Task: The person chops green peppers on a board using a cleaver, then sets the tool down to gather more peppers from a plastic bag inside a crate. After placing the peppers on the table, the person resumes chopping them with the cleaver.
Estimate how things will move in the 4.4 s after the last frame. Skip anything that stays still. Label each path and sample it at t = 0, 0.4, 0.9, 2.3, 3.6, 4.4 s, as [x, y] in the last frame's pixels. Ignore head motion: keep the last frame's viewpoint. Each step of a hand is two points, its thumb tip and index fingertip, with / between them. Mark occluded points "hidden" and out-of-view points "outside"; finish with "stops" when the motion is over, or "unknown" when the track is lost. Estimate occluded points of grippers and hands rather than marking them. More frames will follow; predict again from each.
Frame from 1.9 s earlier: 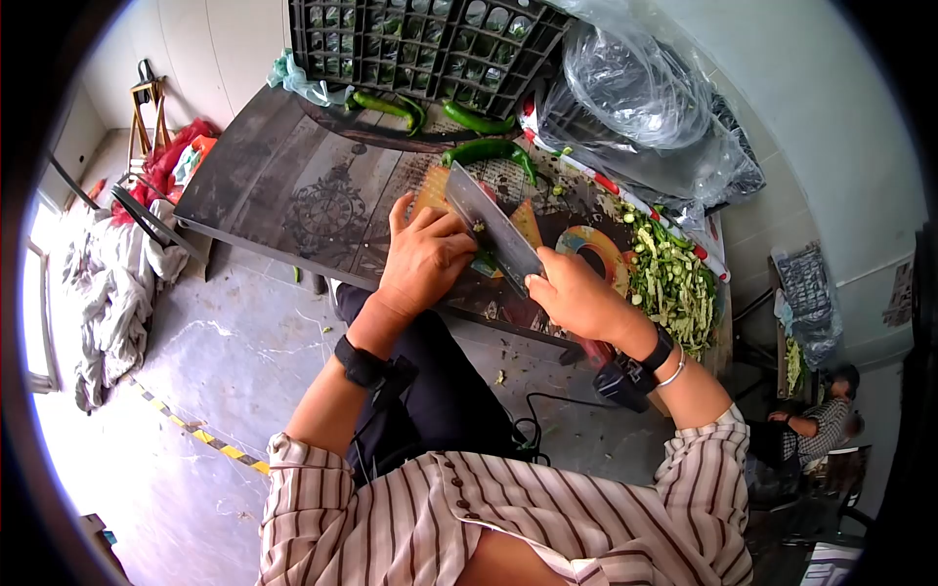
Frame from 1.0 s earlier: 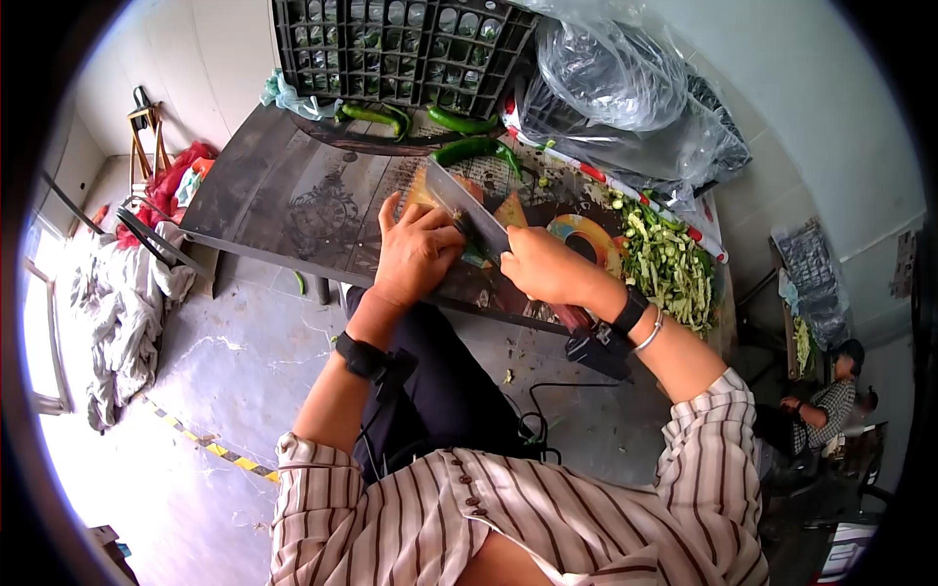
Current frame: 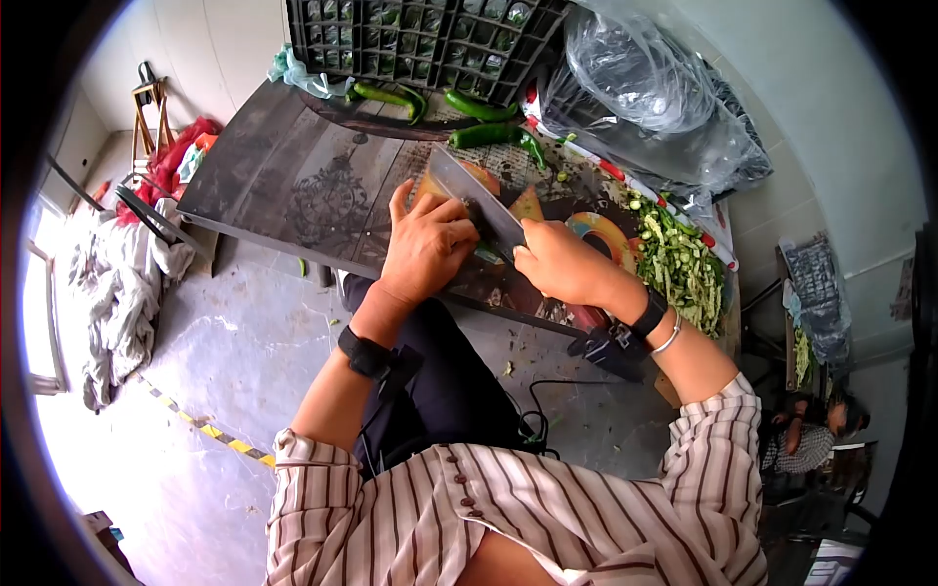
steel cleaver: [482, 208] [479, 176] [475, 199] [481, 167] [476, 161] [452, 195]
green pepper piece: [482, 249] [484, 246] [482, 248] [456, 232] stops
left hand: [468, 239]/[470, 236] [469, 239]/[471, 234] [467, 239]/[473, 232] [434, 232]/[435, 229] stops
right hand: [514, 244]/[532, 245] [509, 216]/[525, 216] [506, 243]/[529, 242] [509, 213]/[523, 217] [512, 208]/[525, 213] [492, 226]/[505, 223]

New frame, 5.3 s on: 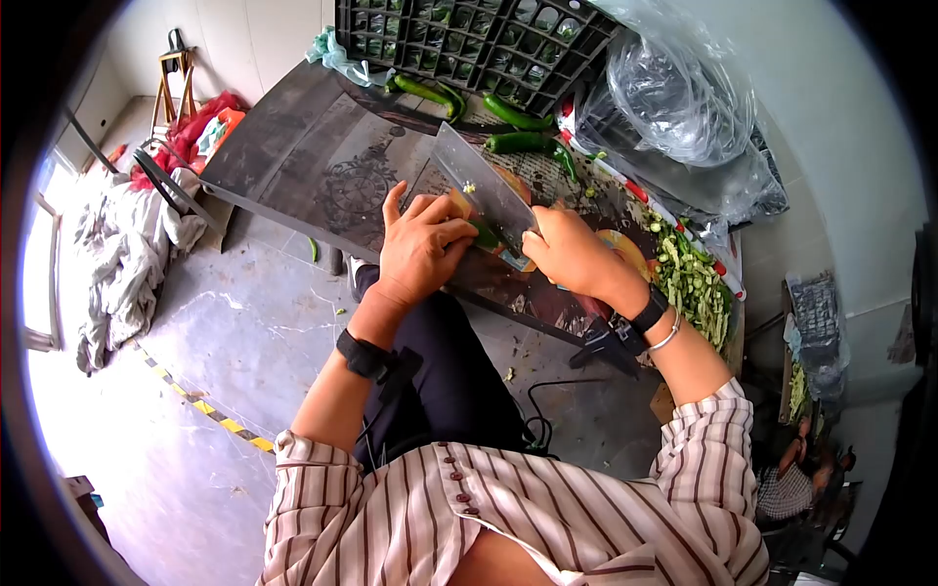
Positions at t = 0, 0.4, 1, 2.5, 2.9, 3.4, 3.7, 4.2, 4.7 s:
steel cleaver: [488, 192] [487, 200] [482, 194] [513, 210] stops
left hand: [465, 237]/[471, 230] [465, 237]/[470, 231] [468, 233]/[472, 229] [464, 247]/[470, 224] [464, 243]/[468, 223] [467, 233]/[466, 215] [469, 238]/[473, 220] [477, 238]/[487, 216] [472, 234]/[476, 228]
right hand: [525, 229]/[541, 236] [528, 230]/[540, 234] [515, 230]/[529, 231] [536, 253]/[549, 260] [543, 250]/[553, 253] [545, 251]/[553, 252] [545, 250]/[551, 251] [547, 252]/[554, 254] [541, 252]/[548, 208]

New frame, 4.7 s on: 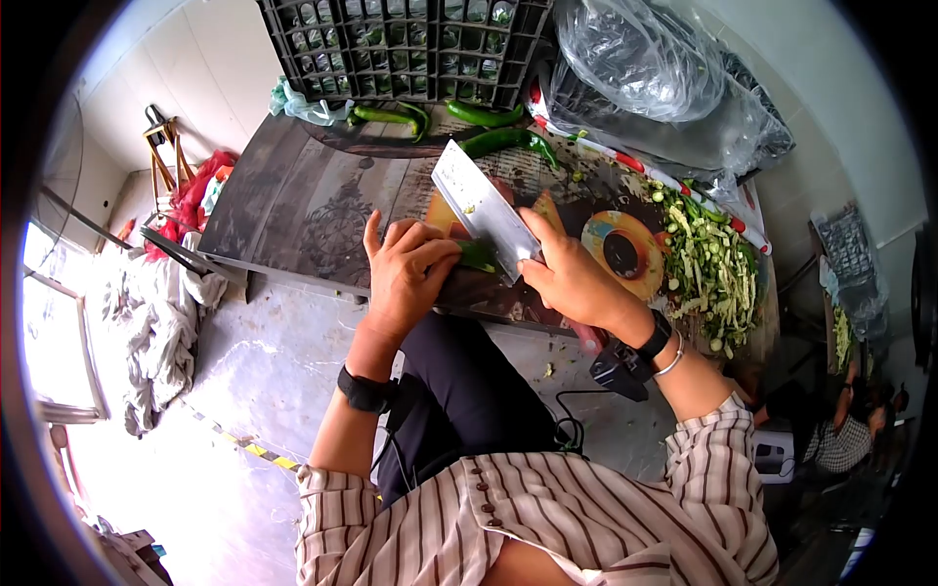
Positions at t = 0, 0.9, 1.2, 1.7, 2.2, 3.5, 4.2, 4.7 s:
steel cleaver: [488, 212] [462, 218] [477, 237] [453, 211] [493, 249] [554, 194] [466, 222] [461, 222]
right hand: [523, 256]/[523, 208] [509, 264]/[484, 198] [525, 285]/[502, 212] [498, 258]/[477, 192] [542, 294]/[523, 220] [585, 250]/[585, 180] [507, 253]/[527, 252] [504, 251]/[523, 252]

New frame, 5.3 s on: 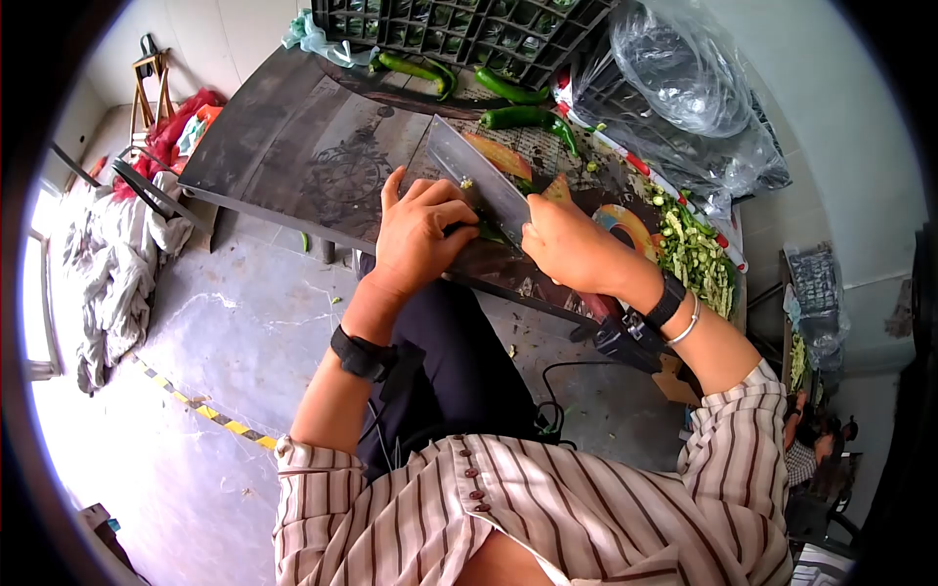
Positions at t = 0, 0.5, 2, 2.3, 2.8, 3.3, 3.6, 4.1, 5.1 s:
steel cleaver: [482, 180] [486, 157] [474, 163] [478, 162] [483, 168] [470, 171] [471, 172] [474, 178] [476, 180]
right hand: [524, 224]/[542, 223] [523, 204]/[533, 206] [507, 208]/[519, 211] [510, 207]/[521, 214] [522, 209]/[533, 212] [507, 213]/[520, 215] [505, 204]/[523, 208] [513, 224]/[527, 224] [516, 225]/[530, 223]

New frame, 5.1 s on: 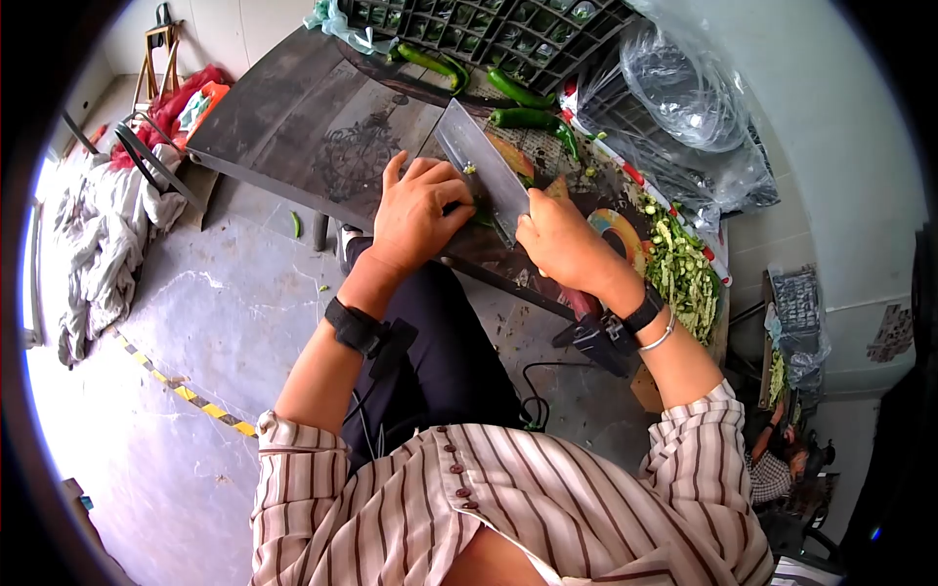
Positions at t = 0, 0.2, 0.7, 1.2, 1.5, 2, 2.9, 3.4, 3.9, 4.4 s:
steel cleaver: [485, 171] [489, 170] [492, 176] [503, 173] [492, 176] [479, 158] [488, 172] [482, 172] [477, 162] [478, 153]
right hand: [520, 217]/[532, 217] [525, 213]/[535, 216] [525, 218]/[538, 222] [534, 210]/[545, 222] [525, 217]/[537, 227] [507, 202]/[522, 206] [515, 219]/[528, 226] [519, 209]/[533, 214] [509, 201]/[524, 207] [504, 194]/[519, 208]

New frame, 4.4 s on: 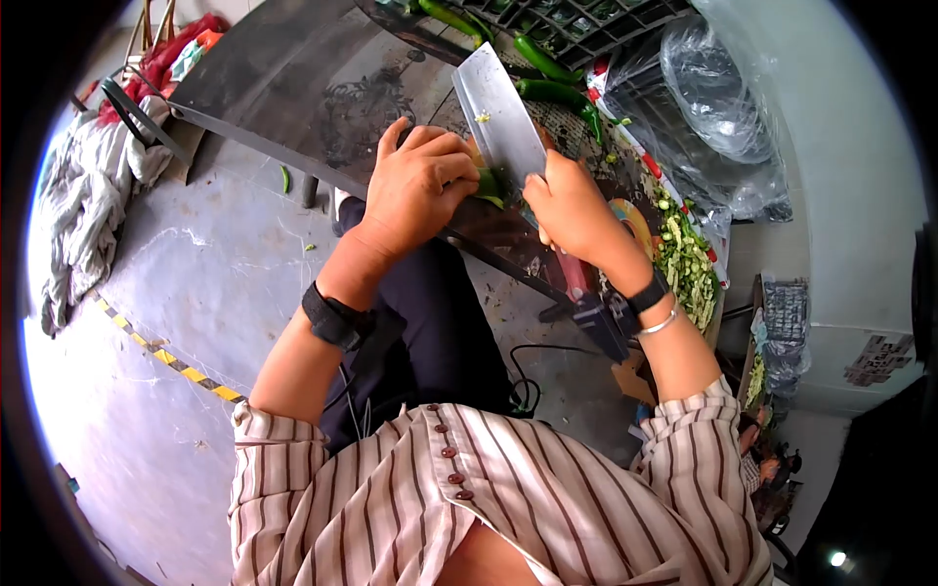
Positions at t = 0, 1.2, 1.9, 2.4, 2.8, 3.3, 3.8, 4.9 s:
steel cleaver: [503, 126] [489, 124] [505, 157] [483, 116] [519, 136] [490, 141] [489, 123] [484, 133]
right hand: [527, 176]/[540, 192] [519, 167]/[530, 174] [542, 212]/[551, 213] [513, 174]/[528, 183] [549, 179]/[552, 183] [530, 198]/[547, 197] [521, 177]/[533, 180] [519, 191]/[533, 194]

